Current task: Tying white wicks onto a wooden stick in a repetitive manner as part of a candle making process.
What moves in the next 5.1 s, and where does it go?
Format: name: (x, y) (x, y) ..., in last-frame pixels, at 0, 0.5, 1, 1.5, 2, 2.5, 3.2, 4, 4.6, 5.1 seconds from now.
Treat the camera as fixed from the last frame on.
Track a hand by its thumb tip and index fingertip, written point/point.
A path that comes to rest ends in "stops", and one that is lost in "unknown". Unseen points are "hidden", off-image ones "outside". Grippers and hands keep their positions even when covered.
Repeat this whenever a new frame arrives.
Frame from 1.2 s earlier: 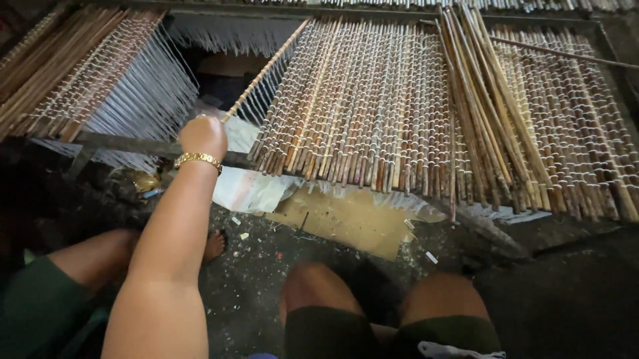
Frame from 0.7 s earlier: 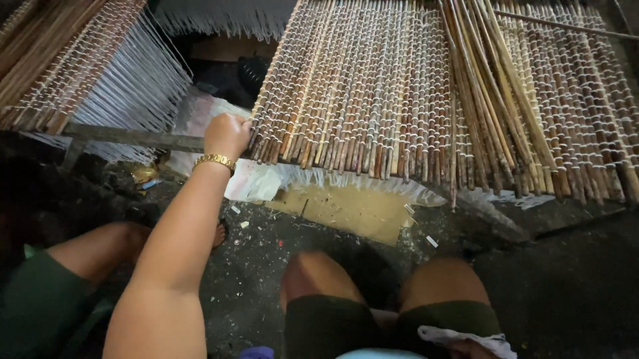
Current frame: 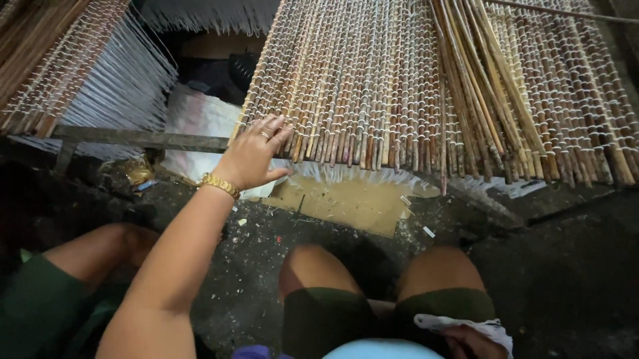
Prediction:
bundle of white wicks: (465, 326) (465, 328) (467, 329) (466, 327) (454, 332) (454, 334) (455, 325) (230, 270) (237, 282) (297, 284)
bare wooden stick: hidden hidden hidden hidden hidden hidden (504, 70) (472, 184) (418, 250) (302, 230)
left hand: (293, 173)/(293, 128) (296, 161)/(299, 131) (272, 151)/(272, 115) (258, 133)/(250, 113) (388, 319)/(395, 304) (427, 334)/(423, 329) (401, 314)/(398, 312) (228, 253)/(224, 248) (234, 260)/(223, 253) (334, 290)/(358, 261)
right hand: (453, 339)/(441, 330) (454, 346)/(439, 330) (452, 340)/(442, 336) (452, 344)/(445, 334) (487, 335)/(482, 330) (480, 332)/(474, 329) (528, 119)/(534, 115) (541, 215)/(532, 214) (558, 315)/(564, 319) (464, 323)/(458, 310)

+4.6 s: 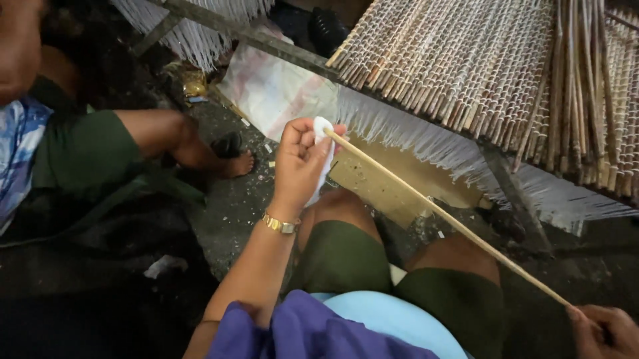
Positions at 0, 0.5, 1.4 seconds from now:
bundle of white wicks: (323, 160) (379, 174) (454, 276)
bare wooden stick: (454, 221) (381, 146) (560, 282)
left hand: (329, 138)/(321, 131) (417, 183)/(436, 176) (452, 263)/(456, 290)
right hand: (573, 308)/(577, 314) (486, 283)/(486, 270) (487, 280)/(506, 251)

